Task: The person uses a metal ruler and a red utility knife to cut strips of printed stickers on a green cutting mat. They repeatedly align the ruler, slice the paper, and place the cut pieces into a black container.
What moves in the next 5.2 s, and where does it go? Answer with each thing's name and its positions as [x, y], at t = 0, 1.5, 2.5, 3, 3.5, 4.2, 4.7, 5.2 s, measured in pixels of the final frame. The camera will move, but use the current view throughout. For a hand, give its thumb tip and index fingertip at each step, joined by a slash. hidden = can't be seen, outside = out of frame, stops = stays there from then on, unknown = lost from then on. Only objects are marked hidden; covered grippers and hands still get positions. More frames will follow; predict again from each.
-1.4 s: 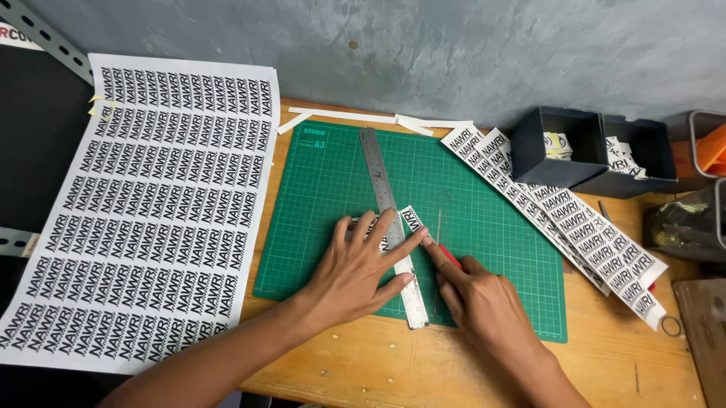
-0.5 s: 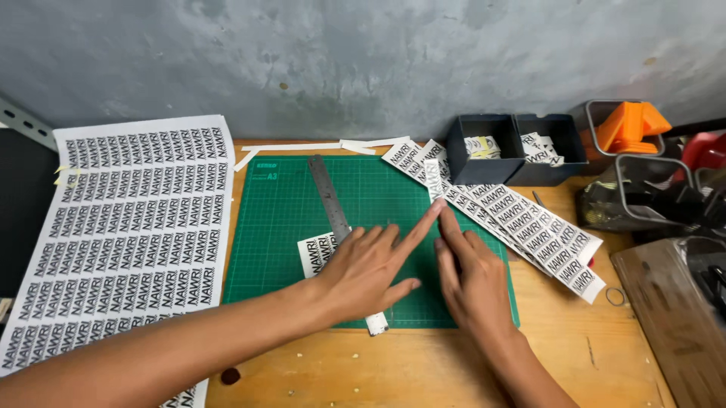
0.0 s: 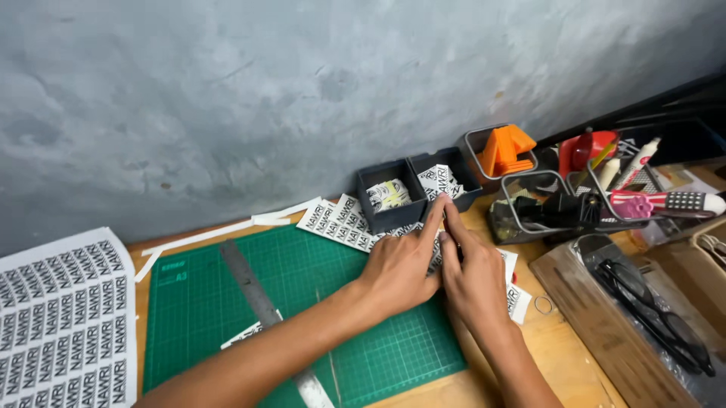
metal ruler: [271, 321] [271, 321] [280, 320] [275, 337] stops
red utility knife: [445, 230] [389, 277] [325, 321] [320, 320] stops
short NAWRI sticker strip: [245, 335] [245, 335] [290, 322] stops
left hand: [440, 269]/[443, 195] [361, 302]/[361, 234] [311, 374]/[282, 337] [303, 377]/[276, 344] [306, 370]/[273, 333] stops
right hand: [444, 237]/[442, 202] [384, 288]/[385, 251] [321, 340]/[315, 302] stops

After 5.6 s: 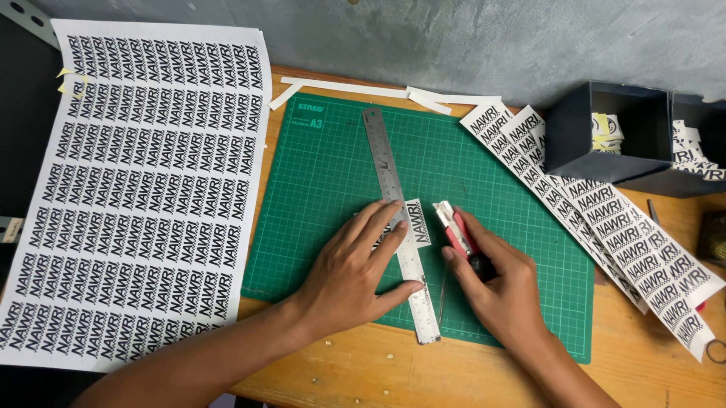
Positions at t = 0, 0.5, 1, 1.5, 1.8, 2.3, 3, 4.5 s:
red utility knife: [458, 238] [472, 230] [473, 230] [472, 229] [473, 229] [472, 228] [471, 228] [447, 234]
right hand: [448, 253]/[457, 210] [462, 244]/[471, 204] [463, 243]/[472, 204] [462, 244]/[471, 204] [462, 243]/[470, 205] [462, 243]/[469, 204] [462, 244]/[470, 203] [426, 268]/[455, 202]

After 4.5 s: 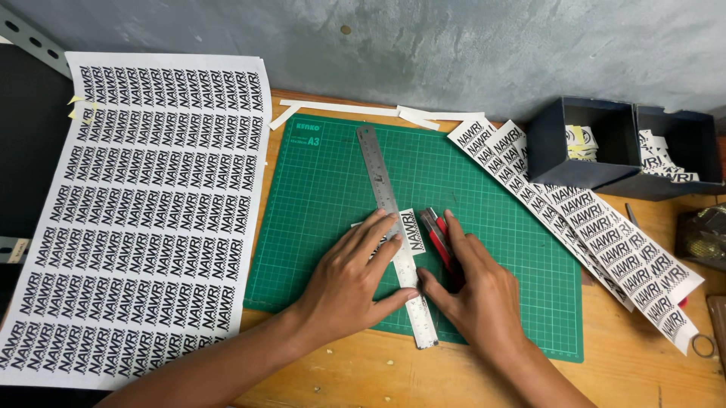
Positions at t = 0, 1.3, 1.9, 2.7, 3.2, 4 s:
red utility knife: [440, 243] [441, 243] [478, 229] stops
right hand: [422, 276]/[447, 212] [422, 275]/[446, 210] [463, 247]/[482, 202] [460, 251]/[478, 207] stops

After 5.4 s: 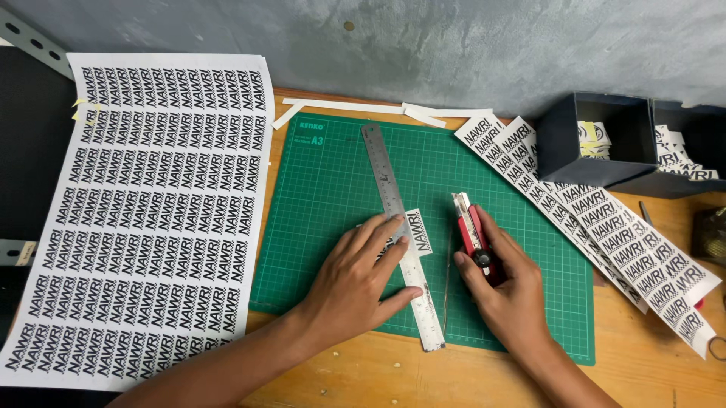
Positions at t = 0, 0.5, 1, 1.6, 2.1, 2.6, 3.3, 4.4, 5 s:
red utility knife: [472, 233] [472, 233] [472, 233] [471, 234] [472, 234] [471, 234] [470, 233] [414, 227] [421, 249]
short NAWRI sticker strip: [413, 233] [413, 233] [413, 233] [413, 232] [414, 231] [413, 232] [412, 232] [383, 234] [379, 233]
right hand: [458, 256]/[476, 209] [458, 256]/[475, 209] [458, 255]/[475, 208] [458, 256]/[475, 209] [459, 254]/[475, 209] [459, 255]/[475, 210] [459, 255]/[473, 209] [429, 261]/[418, 216] [435, 287]/[427, 235]

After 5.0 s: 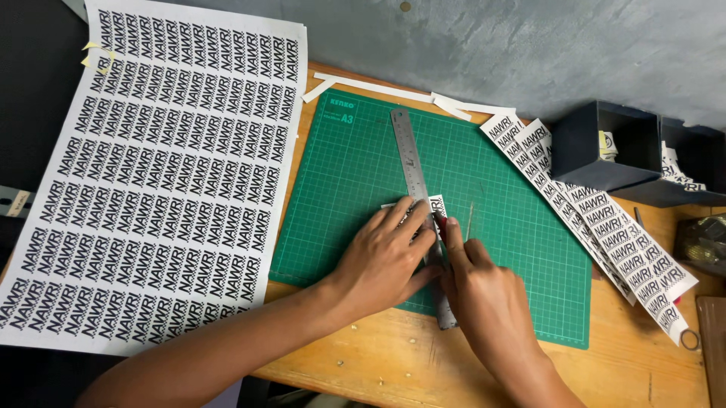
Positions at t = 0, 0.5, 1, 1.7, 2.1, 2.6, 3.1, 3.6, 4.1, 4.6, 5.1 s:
red utility knife: [441, 235] [451, 263] [458, 272] [476, 274] [467, 267] [468, 269] [498, 255] [601, 226] [695, 208] [687, 211] [542, 234]
short NAWRI sticker strip: [411, 214] [390, 209] [409, 224] [411, 234] [408, 231] [407, 228] [397, 208] stops
single NAWRI sticker: [438, 212] [438, 212] [438, 212] [438, 212] [466, 222] [467, 226] [513, 207] [655, 168] outside [722, 164] hidden
left hand: [439, 268]/[429, 236] [441, 268]/[427, 231] [445, 269]/[441, 224] [443, 269]/[446, 228] [444, 269]/[447, 228] [444, 269]/[451, 228] [467, 290]/[497, 228] [549, 264]/[607, 184] [628, 235]/[696, 166] [627, 233]/[693, 164] [459, 258]/[483, 197]
right hand: [451, 272]/[450, 222] [458, 298]/[458, 249] [460, 301]/[464, 252] [484, 297]/[474, 243] [471, 285]/[458, 238] [476, 284]/[458, 235] [505, 277]/[490, 223] [607, 244]/[607, 192] [699, 227]/[697, 176] [695, 237]/[695, 184] [544, 254]/[549, 203]

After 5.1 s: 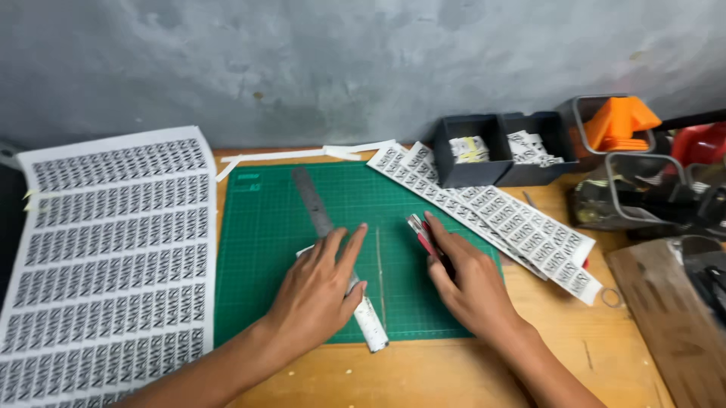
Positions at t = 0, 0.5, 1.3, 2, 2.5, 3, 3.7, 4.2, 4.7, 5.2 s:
red utility knife: [428, 243] [395, 261] [375, 229] [375, 236] stops
short NAWRI sticker strip: [306, 253] [309, 259] [348, 249] stops
left hand: [365, 283]/[364, 227] [355, 311]/[326, 253] [360, 312]/[333, 245] [354, 299]/[327, 235] [354, 298]/[327, 237] [356, 298]/[330, 244] [355, 297]/[332, 253] [353, 296]/[331, 250] stops
right hand: [433, 259]/[427, 214] [404, 281]/[393, 233] [368, 249]/[375, 205] [370, 254]/[375, 212] stops

